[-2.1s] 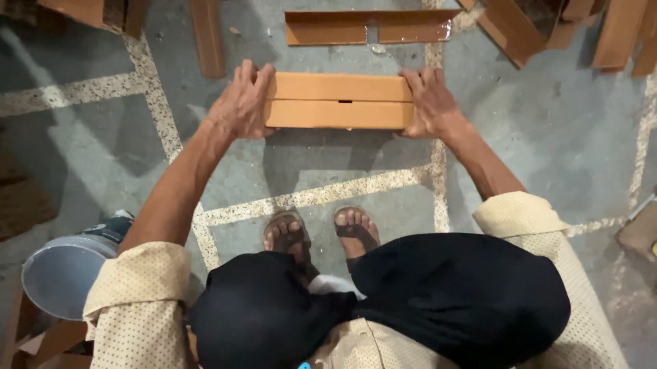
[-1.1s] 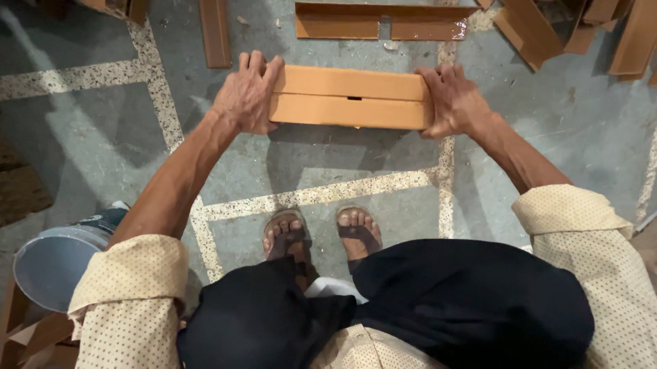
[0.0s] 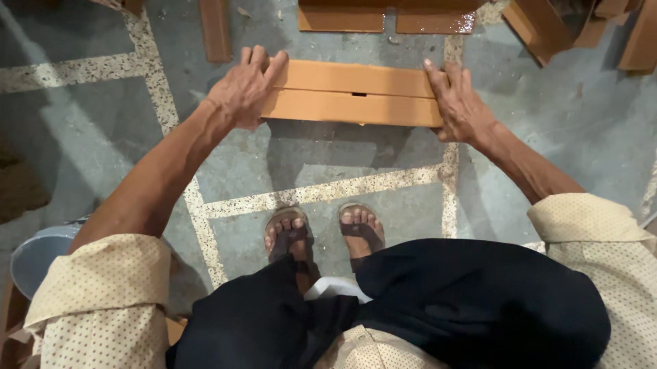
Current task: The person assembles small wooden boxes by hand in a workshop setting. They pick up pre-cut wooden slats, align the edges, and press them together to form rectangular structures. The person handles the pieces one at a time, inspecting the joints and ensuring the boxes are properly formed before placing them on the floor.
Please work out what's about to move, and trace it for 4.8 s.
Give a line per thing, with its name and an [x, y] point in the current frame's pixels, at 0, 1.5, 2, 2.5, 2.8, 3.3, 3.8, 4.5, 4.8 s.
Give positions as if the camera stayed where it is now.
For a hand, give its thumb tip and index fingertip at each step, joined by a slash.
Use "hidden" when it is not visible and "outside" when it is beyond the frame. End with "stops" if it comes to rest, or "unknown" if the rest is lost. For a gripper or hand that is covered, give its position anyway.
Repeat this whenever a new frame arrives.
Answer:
brown cardboard block with a slot: [353, 93] [344, 104] [345, 101] [347, 99] [347, 102] [348, 102] [346, 98] [345, 94] [328, 93]
left hand: [253, 121]/[280, 54] [326, 79]/[314, 45] [308, 67]/[293, 42] [275, 51]/[246, 44] [261, 52]/[260, 57] [262, 54]/[260, 44] [263, 57]/[263, 60] [263, 57]/[252, 52] [352, 58]/[337, 27]
right hand: [439, 133]/[432, 65] [345, 78]/[359, 51] [372, 67]/[394, 39] [446, 47]/[474, 35] [454, 51]/[477, 34] [349, 71]/[382, 28] [417, 50]/[454, 16] [380, 55]/[409, 19] [396, 49]/[431, 20]

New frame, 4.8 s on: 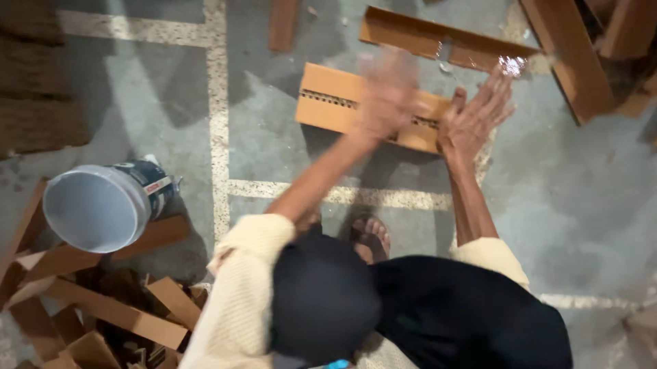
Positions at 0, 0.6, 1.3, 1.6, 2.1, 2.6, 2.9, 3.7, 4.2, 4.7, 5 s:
left hand: [418, 85]/[410, 53] [357, 58]/[326, 25] [456, 130]/[452, 76] [373, 72]/[341, 32] [325, 42]/[304, 26] [326, 47]/[302, 38] [418, 99]/[401, 54] [374, 71]/[353, 39] [339, 56]/[312, 31] stops
right hand: [462, 87]/[502, 68] [469, 88]/[506, 68] [466, 85]/[501, 66] [472, 84]/[508, 66] [472, 87]/[504, 67] [471, 88]/[504, 69] [470, 84]/[504, 67] [464, 88]/[496, 72] [457, 87]/[491, 70] [401, 83]/[432, 56] [487, 95]/[520, 82]

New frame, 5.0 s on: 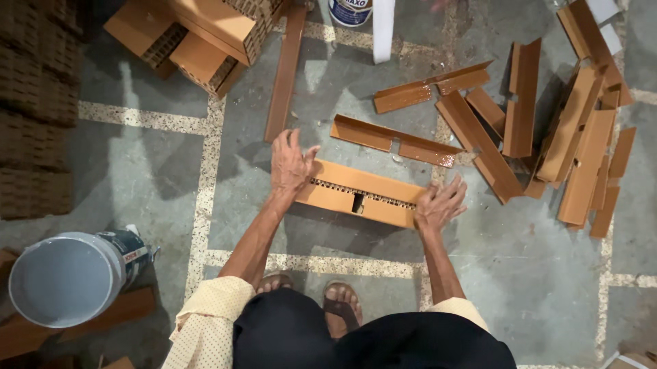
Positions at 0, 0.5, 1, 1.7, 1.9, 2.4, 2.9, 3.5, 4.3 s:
left hand: [318, 147]/[296, 129] [317, 151]/[297, 133] [316, 149]/[296, 131] [313, 148]/[293, 131] [310, 145]/[290, 133] [298, 133]/[296, 148] stops
right hand: [431, 179]/[454, 170] [361, 176]/[384, 153] [409, 181]/[437, 169] [422, 184]/[448, 174] [418, 185]/[444, 175] [444, 183]/[421, 188] stops

